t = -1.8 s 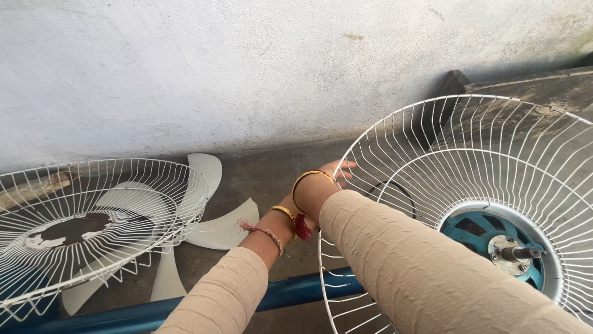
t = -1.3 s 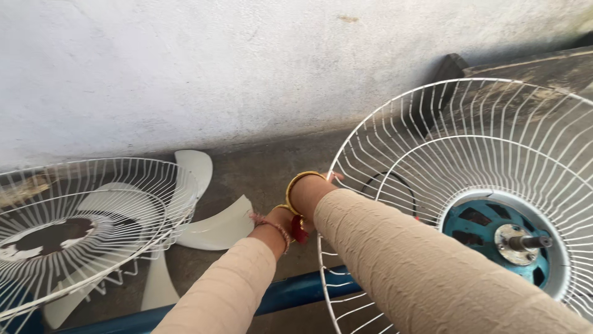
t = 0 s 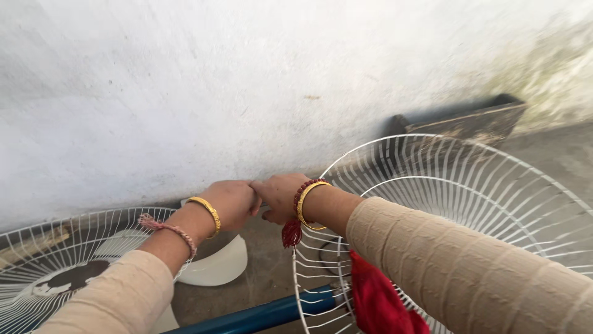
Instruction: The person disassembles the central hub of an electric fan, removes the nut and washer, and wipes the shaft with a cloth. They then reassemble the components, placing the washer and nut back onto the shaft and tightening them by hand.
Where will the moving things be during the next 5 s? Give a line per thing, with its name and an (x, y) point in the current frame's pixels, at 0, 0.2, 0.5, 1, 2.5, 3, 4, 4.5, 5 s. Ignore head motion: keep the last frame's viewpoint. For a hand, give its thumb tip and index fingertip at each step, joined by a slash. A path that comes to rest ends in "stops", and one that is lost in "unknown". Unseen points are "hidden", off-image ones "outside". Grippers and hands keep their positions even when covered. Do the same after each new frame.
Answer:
left hand: (244, 210)/(248, 212) (258, 202)/(265, 207) (338, 205)/(353, 208) (401, 243)/(413, 237) outside (587, 315)/(587, 296) outside outside outside
right hand: (269, 218)/(250, 183) (296, 219)/(275, 169) (384, 219)/(370, 183) (446, 236)/(415, 211) outside outside outside/(542, 311) outside outside

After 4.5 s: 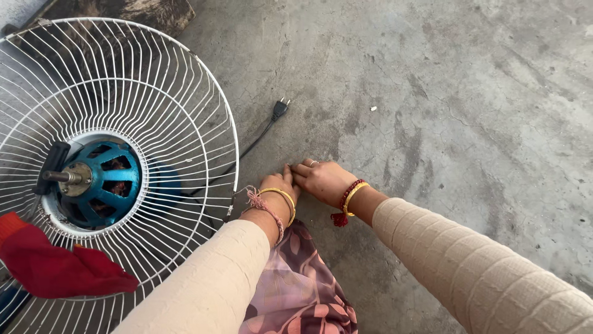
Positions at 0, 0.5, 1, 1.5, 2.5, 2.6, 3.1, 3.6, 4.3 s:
small metal sleeve nut: hidden hidden hidden hidden hidden hidden (59, 187) (46, 189) (66, 187)
small metal screw: hidden hidden hidden hidden hidden hidden hidden outside (29, 206)
left hand: (286, 206)/(292, 184) (292, 205)/(303, 180) (220, 186)/(251, 147) outside outside outside outside outside (26, 209)/(24, 202)
right hand: (308, 186)/(294, 173) (317, 183)/(312, 176) (259, 157)/(250, 147) outside (23, 202)/(25, 201) (22, 205)/(23, 202) (60, 186)/(62, 185) (49, 190)/(50, 189) (74, 207)/(53, 199)

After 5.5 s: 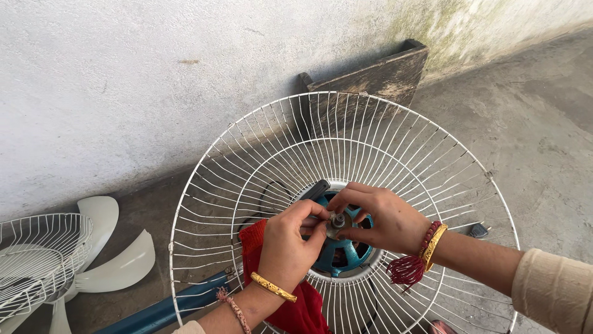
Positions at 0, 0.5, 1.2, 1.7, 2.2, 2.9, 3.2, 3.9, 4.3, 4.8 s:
small metal sleeve nut: (338, 220) (342, 223) (341, 223) (339, 218) (337, 216) (341, 214) (354, 194) (339, 216) stops
right hand: (341, 237)/(332, 211) (346, 233)/(333, 213) (346, 229)/(333, 218) (347, 227)/(334, 213) (344, 229)/(337, 210) (346, 226)/(343, 208) (357, 199)/(346, 202) (343, 229)/(343, 217) (344, 230)/(345, 219) (340, 230)/(334, 214)

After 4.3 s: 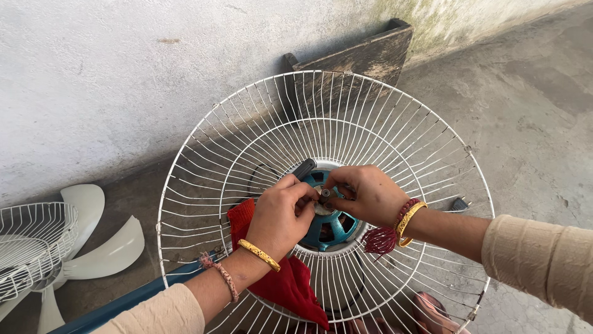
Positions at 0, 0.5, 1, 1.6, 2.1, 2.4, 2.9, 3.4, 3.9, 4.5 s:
small metal sleeve nut: (325, 194) (325, 192) (320, 183) (314, 162) (317, 173) (317, 181) stops
small metal screw: (314, 196) (313, 197) (310, 194) hidden hidden hidden (299, 194) (307, 190) stops
left hand: (312, 205)/(316, 199) (308, 201)/(309, 195) (305, 197)/(307, 193) (301, 193)/(302, 187) (291, 188)/(294, 183) (280, 197)/(283, 191) (294, 198)/(298, 190) (302, 194)/(306, 186) (304, 194)/(304, 185) (307, 195)/(305, 189)
right hand: (330, 206)/(331, 196) (326, 206)/(320, 191) (317, 202)/(322, 188) (320, 165)/(309, 151) (317, 181)/(306, 168) (322, 191)/(308, 174) (327, 188)/(318, 177) (324, 191)/(317, 177) stops

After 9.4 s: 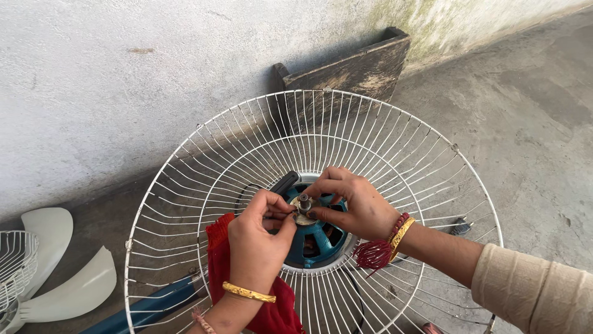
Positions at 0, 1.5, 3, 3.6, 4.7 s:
small metal sleeve nut: (305, 201) (305, 203) (299, 184) (298, 184) (300, 191)
small metal screw: (295, 212) (295, 207) (289, 187) stops
left hand: (296, 214)/(288, 209) (293, 213)/(290, 204) (285, 193)/(283, 182) (284, 184)/(284, 176) (285, 190)/(287, 176)
right hand: (314, 216)/(305, 199) (312, 212)/(302, 195) (310, 191)/(296, 177) (308, 193)/(296, 181) (316, 193)/(299, 182)

